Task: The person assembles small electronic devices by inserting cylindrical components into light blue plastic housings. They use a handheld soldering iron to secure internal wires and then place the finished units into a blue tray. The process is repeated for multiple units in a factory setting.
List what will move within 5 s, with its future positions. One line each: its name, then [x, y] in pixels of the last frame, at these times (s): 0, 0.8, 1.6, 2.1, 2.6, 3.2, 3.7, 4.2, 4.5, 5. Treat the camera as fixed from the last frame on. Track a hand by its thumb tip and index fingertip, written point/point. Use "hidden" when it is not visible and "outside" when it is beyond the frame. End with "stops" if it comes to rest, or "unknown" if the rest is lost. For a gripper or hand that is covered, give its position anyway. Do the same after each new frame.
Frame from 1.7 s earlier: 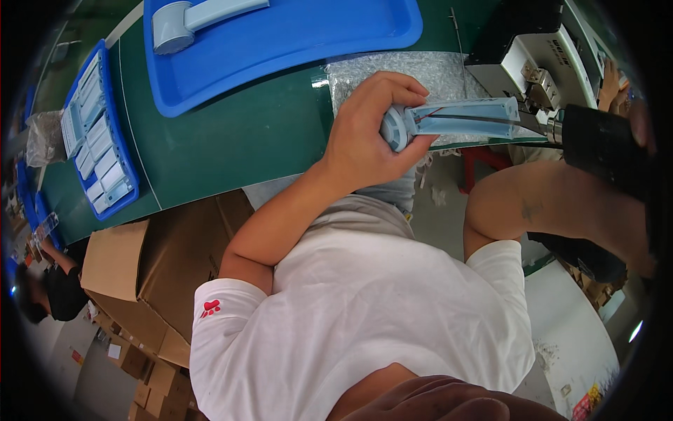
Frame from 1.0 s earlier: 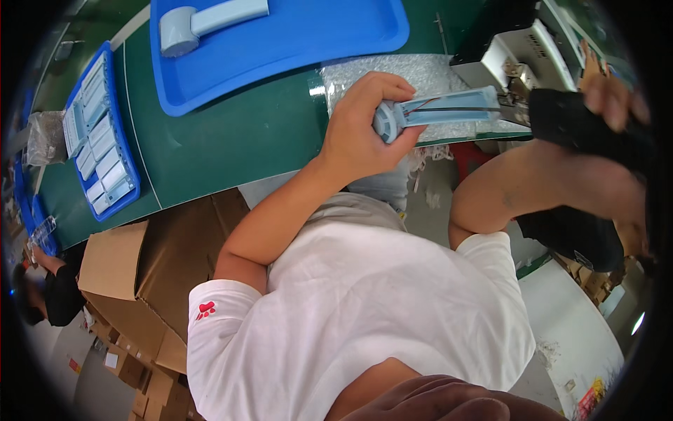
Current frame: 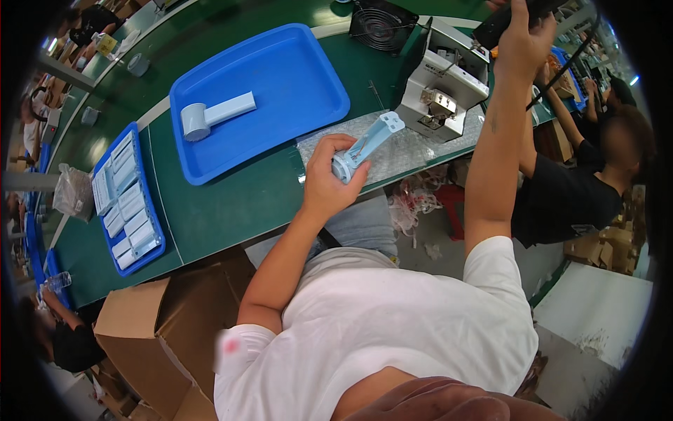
light blue handheld fan: [366, 146] [398, 216] [364, 170] [363, 173] [67, 196] [133, 156] [135, 30] [115, 108] [141, 37] outside
black electric screwdriver: [507, 21] [519, 29] stops
left hand: [365, 165]/[352, 147] [382, 201]/[416, 149] [36, 156]/[43, 114] [35, 176]/[36, 144] [45, 159]/[41, 136] [43, 153]/[42, 129] [44, 151]/[43, 128] [46, 145]/[41, 112] [32, 178]/[28, 152] [106, 102]/[120, 12]
right hand: outside [383, 186]/[369, 178] [367, 166]/[371, 192] [362, 176]/[373, 197] [117, 278]/[102, 186] [113, 217]/[122, 125] [104, 124]/[143, 91] [156, 231]/[124, 134] [116, 173]/[128, 118] [291, 47]/[256, 40]

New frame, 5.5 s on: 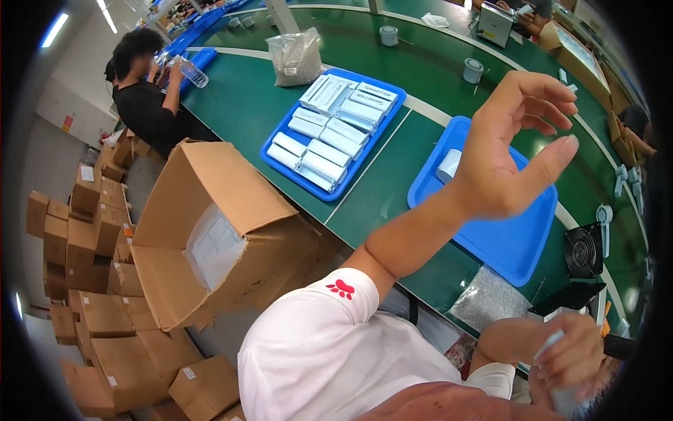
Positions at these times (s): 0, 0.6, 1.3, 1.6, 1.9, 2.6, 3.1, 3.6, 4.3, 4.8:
light blue handheld fan: [557, 379] [601, 197] [520, 160] [515, 159] [515, 144] [531, 134] [555, 143] stops
light blue handheld fan: [450, 166] [450, 166] [450, 166] [450, 166] [450, 166] [450, 166] [450, 166] [471, 188] [513, 295] [506, 307]
left hand: [567, 147]/[560, 86] [588, 218]/[599, 142] [487, 111]/[482, 37] [449, 89]/[449, 21] [409, 70]/[419, 5] [497, 101]/[484, 41] [338, 59]/[339, 40] [362, 49]/[369, 28] [491, 304]/[513, 281] [495, 312]/[507, 297]
right hand: [570, 392]/[560, 375] [578, 302]/[575, 248] [461, 230]/[497, 183] [474, 226]/[497, 178] [486, 211]/[484, 176] [527, 148]/[538, 146] [522, 120]/[531, 106] [456, 198]/[469, 157] [582, 336]/[600, 352] unknown

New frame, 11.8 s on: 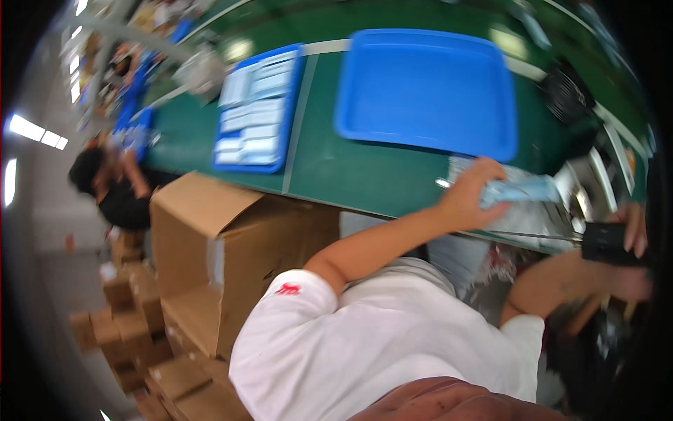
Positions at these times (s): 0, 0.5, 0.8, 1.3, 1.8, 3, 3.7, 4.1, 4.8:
light blue handheld fan: [515, 192] [514, 189] [516, 191] [519, 196] [519, 195] [497, 139] [458, 28] [532, 21] [535, 31]
black electric screwdriver: [612, 242] [640, 208] [627, 211] [620, 194] hidden hidden hidden hidden hidden
left hand: [501, 206]/[503, 177] [494, 202]/[495, 176] [496, 202]/[498, 178] [504, 208]/[505, 183] [507, 209]/[506, 185] [479, 178]/[477, 127] [471, 37]/outside [516, 128]/[502, 95] [475, 54]/[472, 45]

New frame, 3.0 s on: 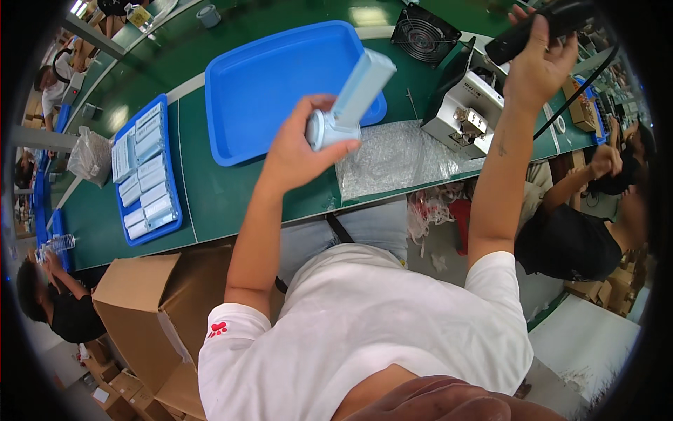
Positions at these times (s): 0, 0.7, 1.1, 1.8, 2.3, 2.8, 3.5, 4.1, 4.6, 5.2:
light blue handheld fan: [350, 103] [341, 24] outside outside stops
black electric screwdriver: [531, 32] [550, 12] stops
light blue cylindrical fan head: outside outside outside outside [204, 2] [200, 65] [261, 69] stops
light blue cylindrical fan head: [208, 16] [208, 16] [208, 16] [208, 16] [209, 18] [201, 89] [224, 80] stops
left hand: [356, 146]/[337, 102] [292, 25]/outside [330, 85]/[304, 63] [270, 41]/[272, 34] [267, 44]/[265, 32] [243, 56]/[238, 51] [261, 109]/[273, 56] [136, 289]/[81, 248] [207, 188]/[212, 130] [138, 252]/[160, 185]
right hand: [541, 23]/[564, 27] [348, 48]/[350, 32] outside outside [221, 8]/outside [233, 79]/[207, 41] [263, 79]/[242, 40] [129, 174]/[115, 161] [134, 182]/[120, 163] [127, 172]/[120, 163]

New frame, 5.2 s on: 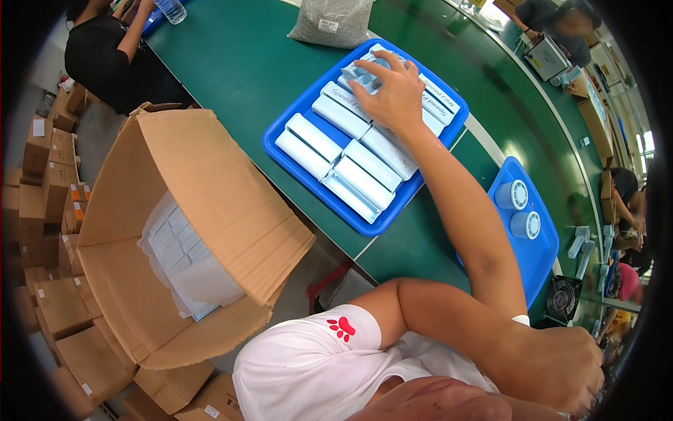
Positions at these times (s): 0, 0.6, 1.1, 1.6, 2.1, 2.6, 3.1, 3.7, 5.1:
light blue cylindrical fan head: [525, 225] [525, 225] [525, 225] [525, 225] [530, 208] [609, 235] [599, 292] [579, 304] [598, 300]
light blue handle housing: [366, 67] [404, 87] [447, 94] [557, 258] [538, 249] [612, 297] [611, 306] [600, 308] [599, 330]
pair of light blue handle housings: [357, 81] [414, 119] [431, 127] [537, 283] [528, 292] stops
left hand: outside/[565, 408] outside/[558, 408] [552, 406]/[565, 395] [606, 231]/[608, 218] [530, 229]/[535, 194] [619, 222]/[622, 195] [605, 292]/[613, 287] [583, 316]/[591, 310] [586, 313]/[615, 297]
right hand: [353, 84]/[357, 66] [407, 132]/[411, 114] [411, 148]/[426, 117] [531, 271]/[546, 258] [504, 263]/[525, 246] [600, 299]/[628, 290] [602, 305]/[621, 311] [594, 310]/[610, 312] [593, 325]/[607, 322]

